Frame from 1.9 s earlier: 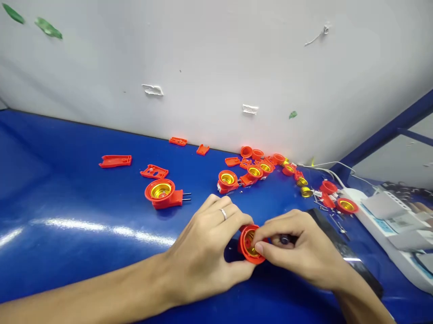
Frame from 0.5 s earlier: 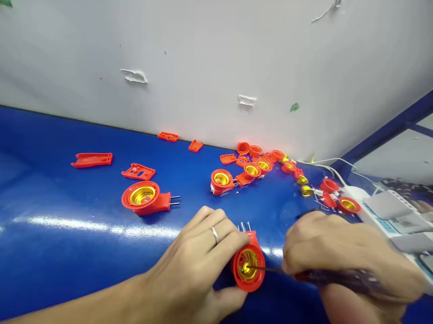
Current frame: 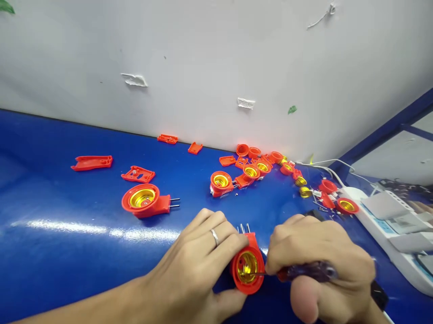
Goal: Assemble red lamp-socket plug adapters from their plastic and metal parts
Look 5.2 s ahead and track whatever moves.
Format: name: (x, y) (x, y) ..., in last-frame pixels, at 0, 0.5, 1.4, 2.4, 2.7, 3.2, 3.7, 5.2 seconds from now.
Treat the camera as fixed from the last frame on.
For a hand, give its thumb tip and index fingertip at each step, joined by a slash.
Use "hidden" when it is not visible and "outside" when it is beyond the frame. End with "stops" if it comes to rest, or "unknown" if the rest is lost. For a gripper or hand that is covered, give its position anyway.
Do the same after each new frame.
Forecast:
red lamp-socket plug adapter with gold insert: (248, 267) (248, 268) (249, 267) (250, 267) (251, 254) (260, 251) (263, 257) (265, 257)
screwdriver with translucent purple and red handle: (294, 271) (308, 272) (305, 273) (306, 274) (304, 251) (294, 222) (306, 236) (317, 243)
left hand: (240, 276)/(249, 256) (237, 272)/(248, 256) (241, 274)/(250, 253) (246, 271)/(253, 253) (257, 268)/(257, 232) (272, 280)/(263, 236) (260, 261)/(263, 251) (260, 261)/(270, 238)
right hand: outside/(274, 283) outside/(286, 278) outside/(282, 275) outside/(283, 278) (303, 273)/(285, 257) (283, 203)/(286, 222) (280, 239)/(292, 246) (307, 257)/(295, 246)

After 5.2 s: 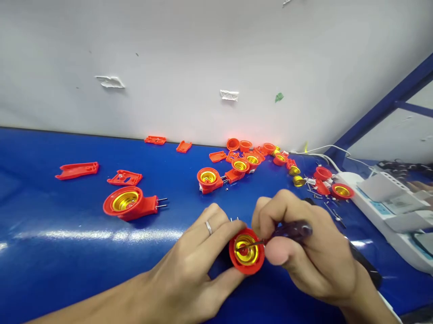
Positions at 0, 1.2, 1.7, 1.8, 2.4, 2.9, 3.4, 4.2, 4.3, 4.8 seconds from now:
screwdriver with translucent purple and red handle: (283, 235) (275, 220) (273, 225) (272, 224) (268, 223) (259, 224) (276, 233) (263, 227) (263, 216) (253, 231)
left hand: (243, 255)/(251, 231) (243, 257)/(246, 238) (244, 255)/(245, 235) (243, 253)/(244, 234) (231, 255)/(242, 233) (231, 260)/(238, 243) (230, 256)/(237, 243) (230, 254)/(241, 243) (228, 253)/(237, 245) (232, 253)/(241, 240)
right hand: (264, 250)/(267, 239) (252, 217)/(257, 218) (245, 234)/(255, 229) (245, 236)/(254, 229) (245, 233)/(253, 204) (247, 232)/(248, 209) (256, 212)/(262, 233) (246, 231)/(258, 226) (249, 217)/(251, 216) (261, 229)/(236, 207)

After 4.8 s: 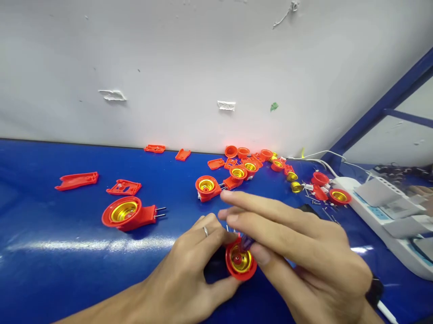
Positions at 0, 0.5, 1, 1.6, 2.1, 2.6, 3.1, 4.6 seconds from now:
screwdriver with translucent purple and red handle: (248, 243) (256, 239) (250, 245) (256, 235) (247, 238) (245, 241) (248, 242) (304, 232)
left hand: (231, 263)/(240, 251) (232, 262)/(238, 249) (228, 262)/(237, 251) (233, 264)/(240, 249) (232, 263)/(237, 254) (231, 263)/(237, 252) (232, 263)/(237, 252) (227, 265)/(248, 247)
right hand: (256, 241)/(231, 221) (262, 247)/(228, 222) (255, 241)/(229, 219) (247, 242)/(248, 238) (244, 243)/(237, 220) (256, 241)/(229, 222) (253, 238)/(238, 228) (318, 218)/(316, 208)

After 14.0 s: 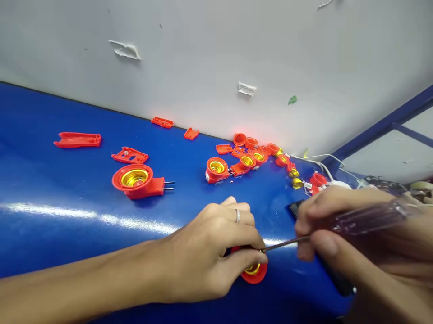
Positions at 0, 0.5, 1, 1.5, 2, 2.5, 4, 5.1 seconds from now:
screwdriver with translucent purple and red handle: (338, 226) (336, 215) (319, 247) (307, 249) (308, 258) (311, 264) (303, 262) (309, 277)
small screw with brass contact: (262, 250) (267, 248) (259, 261) (250, 263) stops
left hand: (261, 250)/(256, 268) (270, 259)/(261, 268) (251, 291)/(253, 255) (249, 275)/(249, 261) (249, 276)/(251, 259) (243, 275)/(250, 260) (242, 272)/(239, 263) (247, 277)/(242, 266)
right hand: (296, 226)/(298, 222) (275, 243)/(276, 251) (270, 259)/(266, 259) (263, 264)/(259, 259) (263, 265)/(259, 269) (262, 265)/(258, 270) (256, 258)/(265, 282) (259, 263)/(262, 281)

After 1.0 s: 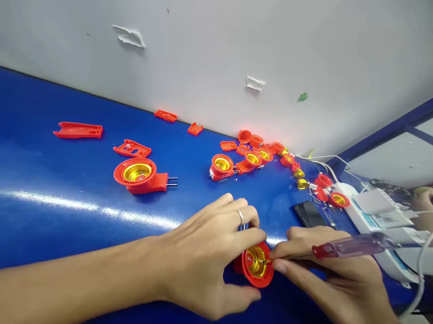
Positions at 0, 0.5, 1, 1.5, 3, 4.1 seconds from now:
screwdriver with translucent purple and red handle: (332, 250) (318, 252) (319, 261) (323, 268) (312, 265) (319, 281)
small screw with brass contact: (266, 262) (256, 264) stops
left hand: (256, 292)/(259, 255) (254, 275)/(254, 262) (254, 277)/(257, 259) (248, 276)/(255, 261) (247, 272)/(243, 263) (251, 277)/(247, 265)
right hand: (277, 260)/(273, 261) (269, 265)/(265, 259) (270, 266)/(266, 270) (268, 266)/(265, 271) (261, 258)/(270, 283) (265, 264)/(268, 282)

